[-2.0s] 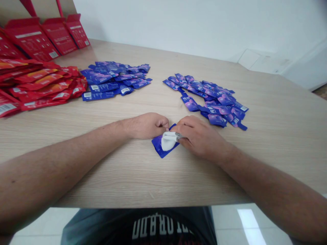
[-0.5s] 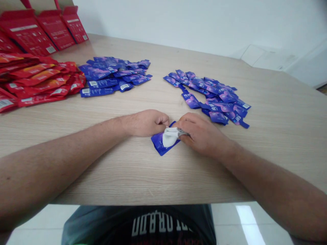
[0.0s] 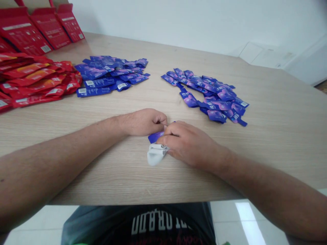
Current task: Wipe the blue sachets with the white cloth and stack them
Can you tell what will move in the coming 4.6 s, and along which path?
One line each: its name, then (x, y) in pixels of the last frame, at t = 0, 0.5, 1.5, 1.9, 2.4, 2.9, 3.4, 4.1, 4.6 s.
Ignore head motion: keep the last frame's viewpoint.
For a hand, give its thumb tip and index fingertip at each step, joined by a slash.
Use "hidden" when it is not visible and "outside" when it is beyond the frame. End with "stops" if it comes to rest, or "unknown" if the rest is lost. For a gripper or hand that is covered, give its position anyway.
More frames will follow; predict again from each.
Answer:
white cloth: (156, 154) (174, 134) (176, 137) (178, 133) (165, 138) (164, 153) (179, 124) (197, 101) (178, 136)
blue sachet: (156, 137) (162, 139) (162, 140) (163, 140) (158, 141) (160, 137) (161, 132) (168, 138) (163, 137)
left hand: (164, 129)/(163, 133) (165, 130)/(163, 133) (164, 131)/(162, 133) (165, 130)/(162, 134) (164, 128)/(163, 132) (165, 129)/(162, 133) (161, 123)/(159, 126) (167, 145)/(163, 129) (166, 139)/(159, 135)
right hand: (169, 143)/(163, 141) (181, 136)/(173, 132) (184, 133)/(178, 130) (185, 133)/(179, 130) (176, 138)/(171, 134) (177, 144)/(171, 142) (184, 129)/(185, 125) (195, 107)/(199, 101) (186, 136)/(180, 132)

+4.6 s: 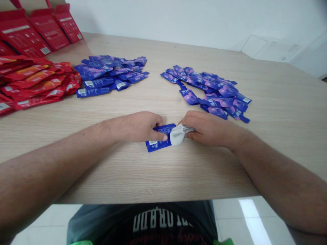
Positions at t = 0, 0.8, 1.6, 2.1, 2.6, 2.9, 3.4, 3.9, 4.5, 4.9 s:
white cloth: (178, 135) (173, 141) (174, 141) (170, 130) (161, 154) (157, 144) (165, 153) (171, 130) (165, 152) (166, 148)
blue sachet: (162, 135) (162, 139) (164, 138) (164, 142) (161, 135) (165, 148) (163, 135) (166, 141) (162, 136) (162, 135)
left hand: (165, 138)/(159, 134) (164, 131)/(159, 134) stops
right hand: (186, 134)/(180, 131) (183, 138)/(175, 135) (181, 138)/(173, 136) (179, 134)/(173, 129) (175, 142)/(171, 140) (172, 137)/(168, 135) (174, 142)/(168, 141) (178, 134)/(171, 131) (175, 142)/(169, 140) (174, 142)/(169, 139)

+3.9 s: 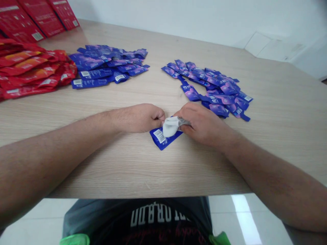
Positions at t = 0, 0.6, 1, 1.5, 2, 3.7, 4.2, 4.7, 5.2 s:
white cloth: (171, 126) (164, 148) (165, 144) (166, 129) (172, 123) (176, 125) (175, 123) (172, 124) (173, 130)
blue sachet: (165, 137) (161, 132) (161, 131) (162, 138) (165, 139) hidden hidden hidden hidden
blue sachet: (190, 92) (190, 92) (190, 92) (190, 92) (190, 92) (190, 92) (190, 92) (192, 95) (174, 103)
left hand: (161, 125)/(160, 129) (161, 125)/(160, 130) (161, 125)/(159, 129) (160, 125)/(159, 129) (161, 128)/(159, 132) (90, 55)/(85, 55) (149, 76)/(147, 77) (194, 93)/(194, 90) (165, 113)/(168, 118)
right hand: (178, 130)/(171, 127) (174, 138)/(168, 136) (173, 138)/(168, 135) (174, 132)/(170, 129) (183, 124)/(180, 119) (183, 126)/(179, 123) (182, 125)/(176, 119) (182, 125)/(177, 119) (182, 131)/(178, 127)

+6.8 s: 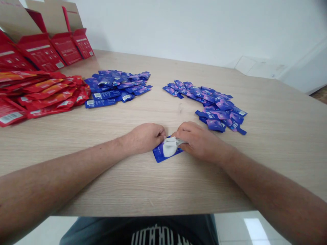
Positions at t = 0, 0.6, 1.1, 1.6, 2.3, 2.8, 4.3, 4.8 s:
white cloth: (171, 146) (164, 161) (170, 149) (160, 159) (163, 148) (162, 164) (165, 161) (169, 145)
blue sachet: (163, 152) (160, 148) (161, 150) (157, 147) (159, 153) (160, 148) (160, 149) (161, 151)
right hand: (178, 145)/(171, 142) (174, 154)/(169, 154) (176, 150)/(171, 147) (171, 154)/(167, 150) (174, 149)/(170, 146) (173, 158)/(171, 155) (175, 156)/(173, 154) (177, 147)/(175, 144)

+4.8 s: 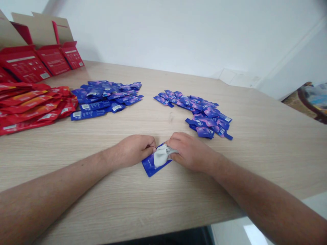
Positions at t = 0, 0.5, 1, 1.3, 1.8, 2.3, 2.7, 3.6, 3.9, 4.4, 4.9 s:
white cloth: (161, 155) (153, 170) (159, 173) (155, 179) (163, 159) (158, 161) (154, 175) (154, 170) (157, 171) (184, 123) (169, 145)
blue sachet: (153, 163) (149, 160) (153, 161) (152, 160) (153, 162) (149, 164) (150, 160) (151, 159) (151, 160) (165, 151) (158, 154)
left hand: (153, 149)/(152, 154) (153, 150)/(152, 154) (154, 151)/(153, 154) (154, 150)/(152, 154) (154, 150)/(153, 154) (153, 150)/(152, 154) (153, 150)/(151, 154) (153, 150)/(153, 154) (154, 150)/(152, 154) (159, 166)/(154, 169) (156, 162)/(151, 148)
right hand: (169, 157)/(167, 155) (165, 164)/(163, 161) (167, 168)/(166, 166) (167, 170)/(166, 167) (170, 161)/(169, 159) (169, 160)/(167, 157) (167, 167)/(166, 164) (163, 165)/(162, 163) (167, 166)/(166, 165) (182, 129)/(184, 123) (174, 148)/(176, 145)

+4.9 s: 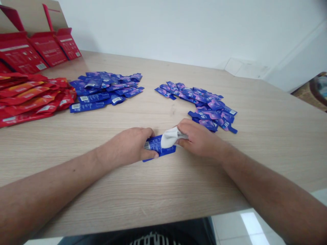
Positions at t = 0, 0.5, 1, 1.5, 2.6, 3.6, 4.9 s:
white cloth: (170, 137) (168, 142) (167, 150) (163, 140) (161, 150) (166, 164) (157, 151)
blue sachet: (159, 146) (157, 151) (159, 151) (161, 153) (158, 158) (159, 151) (156, 161)
left hand: (157, 155)/(152, 141) (150, 143)/(148, 147) (155, 143)/(153, 146) (153, 144)/(152, 147) (152, 144)/(153, 148) (154, 144)/(153, 148) (152, 144)/(152, 148)
right hand: (176, 141)/(178, 138) (177, 144)/(175, 140) (173, 149)/(170, 146) (172, 142)/(169, 138) (169, 151)/(167, 148) (173, 159)/(171, 158) (168, 152)/(167, 149)

